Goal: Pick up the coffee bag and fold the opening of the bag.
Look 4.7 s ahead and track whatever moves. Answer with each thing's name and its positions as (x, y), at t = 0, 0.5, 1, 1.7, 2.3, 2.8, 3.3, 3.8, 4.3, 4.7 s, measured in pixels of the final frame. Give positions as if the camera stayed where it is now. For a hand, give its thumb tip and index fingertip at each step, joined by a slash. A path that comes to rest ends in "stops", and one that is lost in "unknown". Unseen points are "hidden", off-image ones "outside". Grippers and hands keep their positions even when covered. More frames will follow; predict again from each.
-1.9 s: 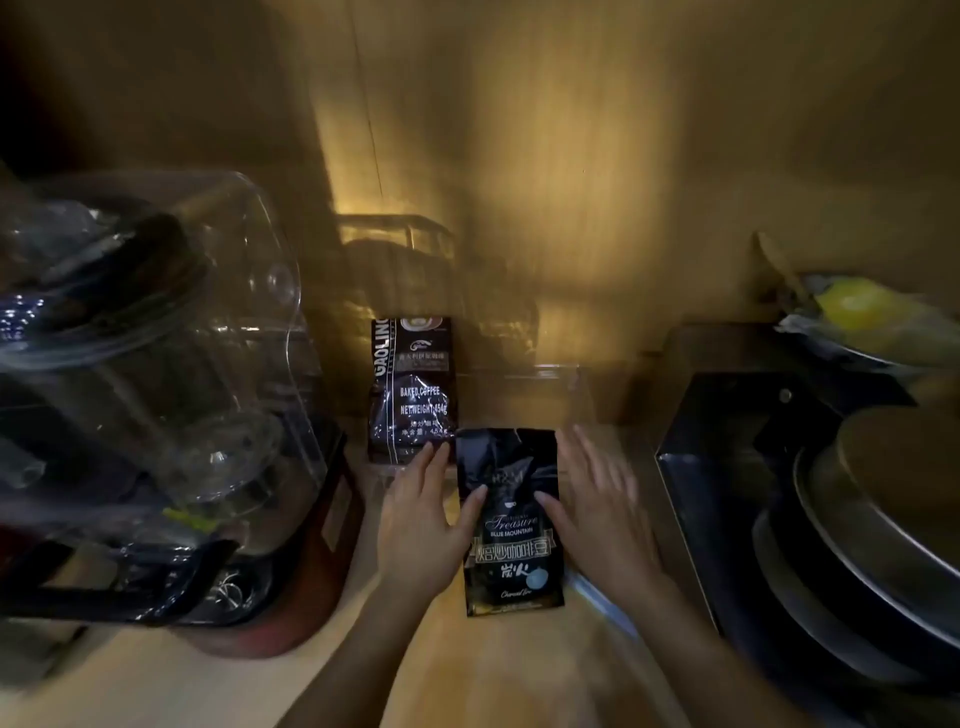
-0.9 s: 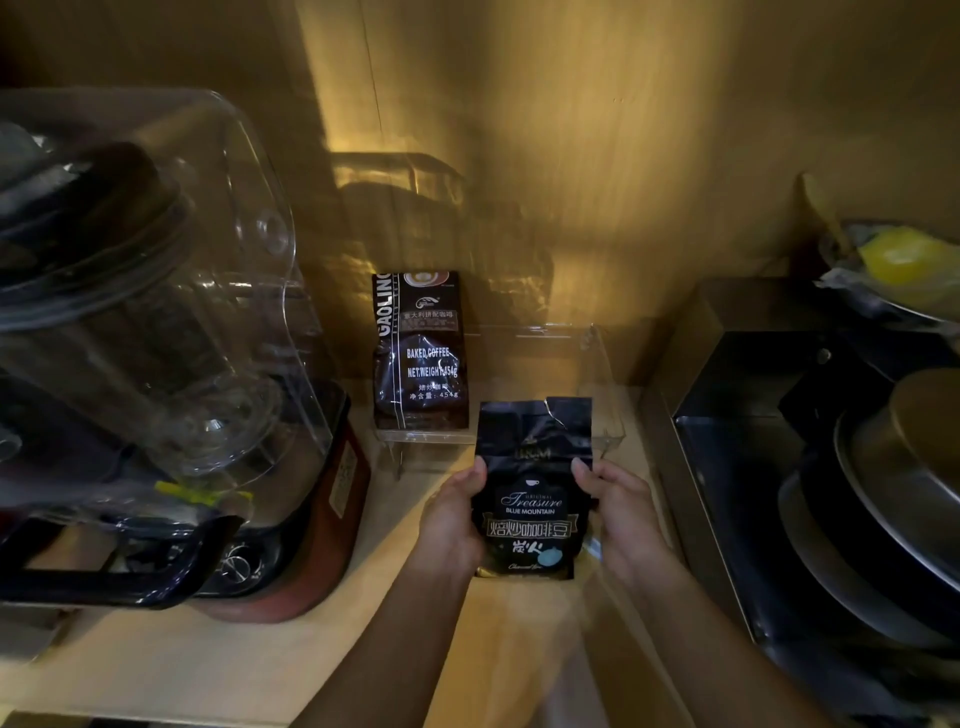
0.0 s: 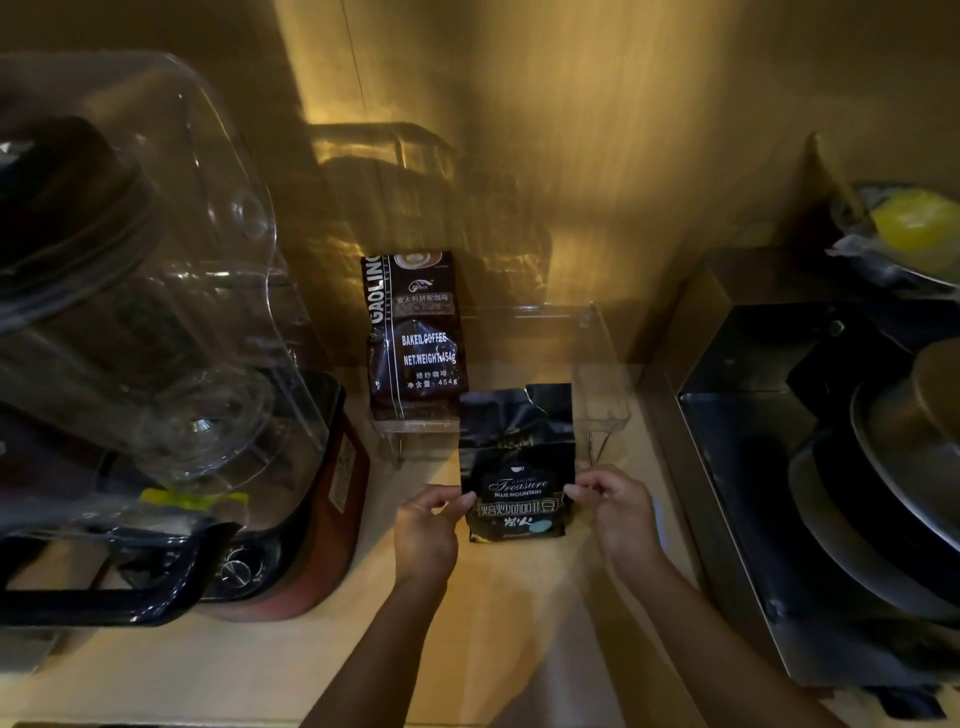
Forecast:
black Treasure coffee bag: (518, 471) (517, 478) (520, 496) (522, 525) (522, 513) (529, 534) (529, 544) (530, 556) (530, 552) (549, 553)
left hand: (473, 493)/(476, 495) (480, 483)/(469, 474) (521, 507)/(513, 487) (474, 495)/(469, 504) (482, 502)/(460, 485) (495, 504)/(501, 494) (500, 514)/(506, 526) (503, 539)/(494, 546) (504, 523)/(499, 529) (566, 500)/(567, 506)
right hand: (563, 489)/(569, 487) (556, 477)/(565, 468) (535, 495)/(534, 483) (554, 485)/(551, 493) (557, 482)/(569, 492) (560, 496)/(562, 498) (559, 504)/(559, 519) (557, 515)/(562, 512) (554, 508)/(566, 508) (555, 498)/(584, 512)

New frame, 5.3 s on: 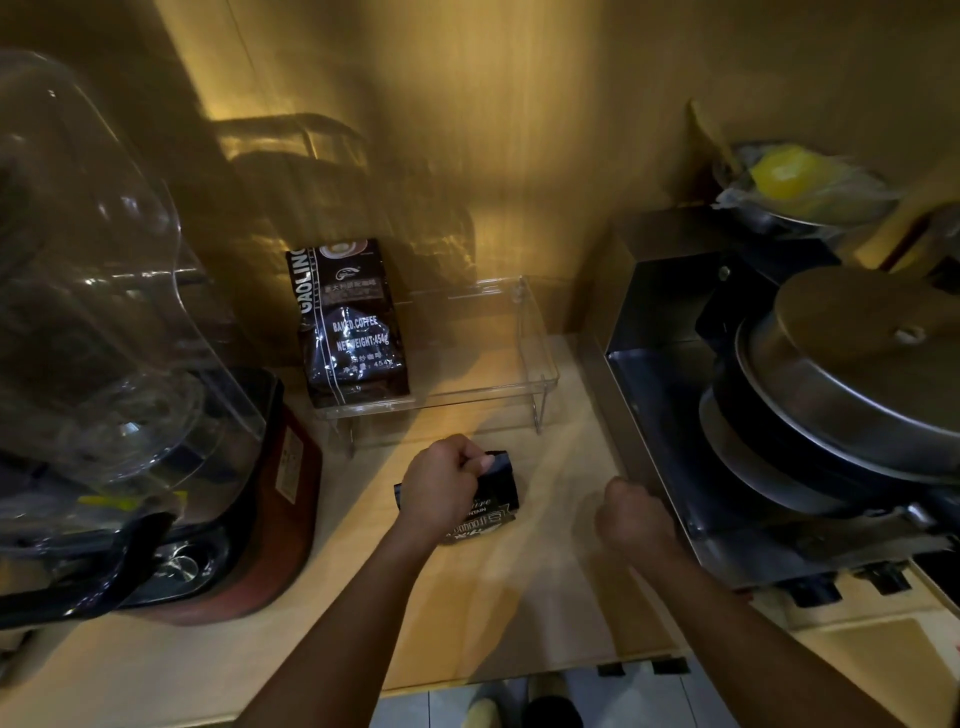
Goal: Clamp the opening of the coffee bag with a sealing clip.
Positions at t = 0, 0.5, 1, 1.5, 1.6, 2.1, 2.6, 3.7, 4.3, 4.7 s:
black Treasure coffee bag: (483, 498) (484, 499) (481, 497) (477, 494) (480, 494) (482, 489) (490, 494) (484, 485) (485, 487) (496, 483)
light blue sealing clip: (636, 519) (636, 519) (600, 517) (549, 515) (550, 517) (566, 467) (532, 459) (562, 411) (527, 430) (505, 429)
left hand: (486, 450)/(485, 461) (488, 456)/(487, 465) (490, 449)/(488, 457) (487, 443)/(486, 452) (486, 444)/(487, 453) (473, 447)/(499, 444) (484, 426)/(503, 463) (484, 416)/(490, 440) (475, 425)/(480, 434) (467, 426)/(480, 427)
right hand: (613, 506)/(612, 501) (582, 544)/(599, 518) (576, 527)/(582, 517) (561, 553)/(552, 537) (569, 548)/(566, 533) (574, 495)/(573, 489) (534, 480)/(539, 469) (559, 441)/(564, 427) (537, 446)/(517, 413) (508, 443)/(503, 420)

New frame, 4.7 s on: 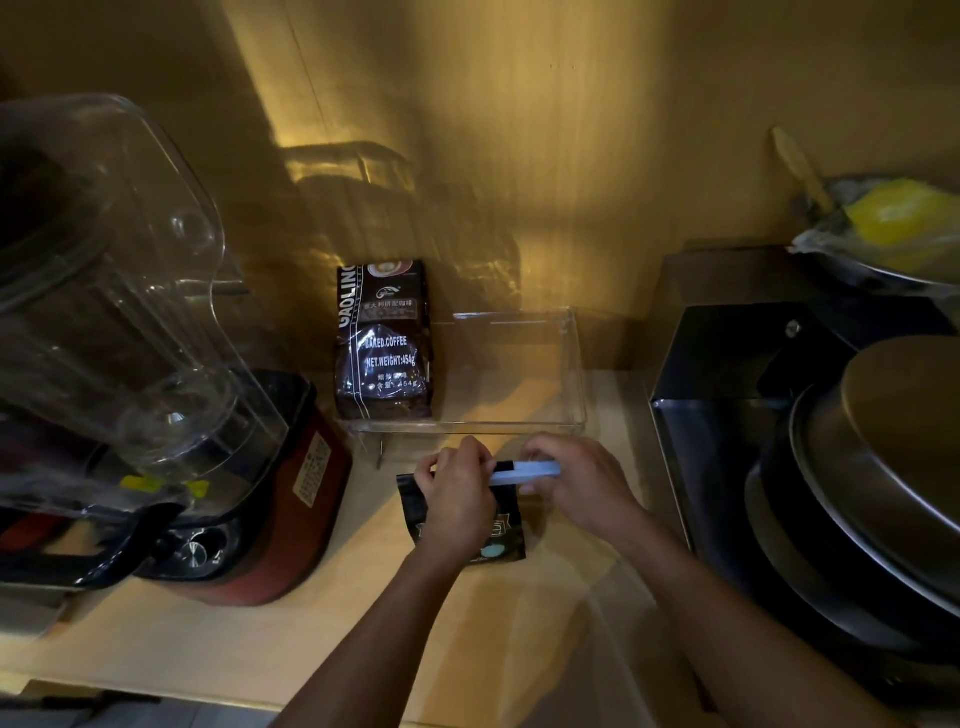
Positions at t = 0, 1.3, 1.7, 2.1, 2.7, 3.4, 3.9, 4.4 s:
light blue sealing clip: (507, 473) (476, 485) (456, 495) (467, 489) (470, 493) stops
left hand: (478, 460)/(490, 464) (484, 469)/(496, 473) (485, 475)/(495, 481) (476, 482)/(466, 455) (468, 487)/(459, 467) (464, 494)/(456, 482) (452, 491)/(448, 474) (460, 491)/(461, 482)
right hand: (518, 485)/(515, 460) (523, 487)/(520, 467) (511, 494)/(507, 475) (520, 489)/(520, 472) (495, 495)/(497, 477) (490, 497)/(496, 485) (499, 492)/(507, 479) (502, 494)/(489, 483)

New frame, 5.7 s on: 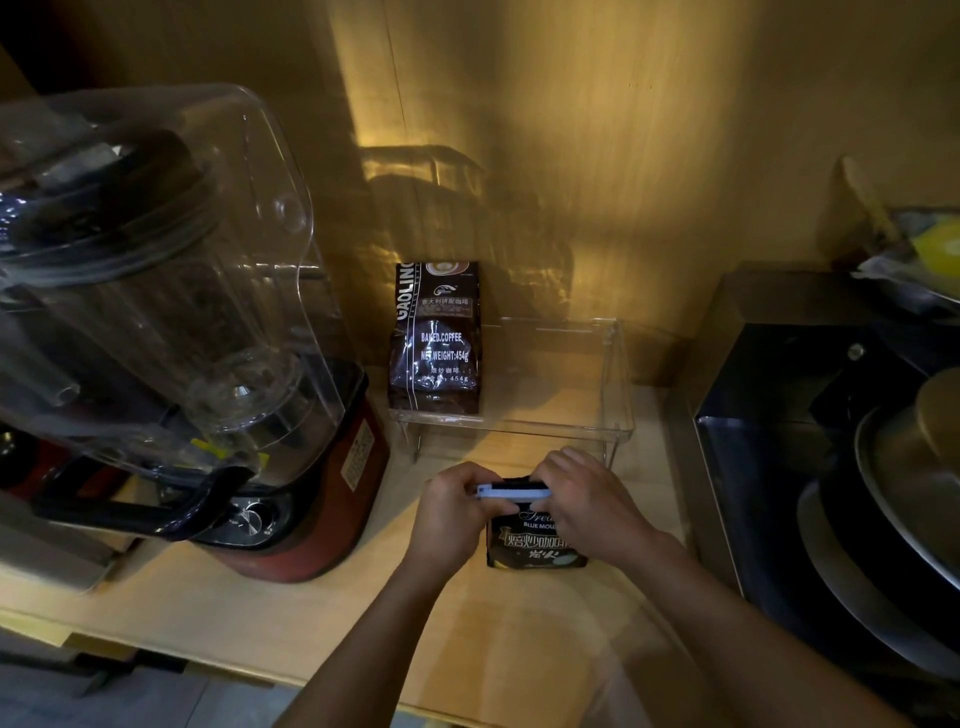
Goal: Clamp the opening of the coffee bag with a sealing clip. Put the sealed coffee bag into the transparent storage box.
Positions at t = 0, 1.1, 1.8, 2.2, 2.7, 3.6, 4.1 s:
black Treasure coffee bag: (530, 531) (537, 512) (549, 451) (554, 325) (553, 351) (557, 291) (559, 289)
light blue sealing clip: (525, 492) (532, 467) (539, 377) (550, 255) (547, 297) (551, 243) (551, 235)
left hand: (511, 503)/(505, 488) (491, 490)/(465, 467) (487, 420)/(488, 435) (499, 294)/(500, 303) (549, 387)/(502, 347) (546, 320)/(502, 292) (538, 274)/(497, 244)
right hand: (533, 494)/(533, 480) (569, 491)/(593, 455) (598, 421)/(611, 436) (604, 300)/(614, 312) (559, 405)/(595, 372) (570, 337)/(597, 305) (586, 298)/(599, 292)

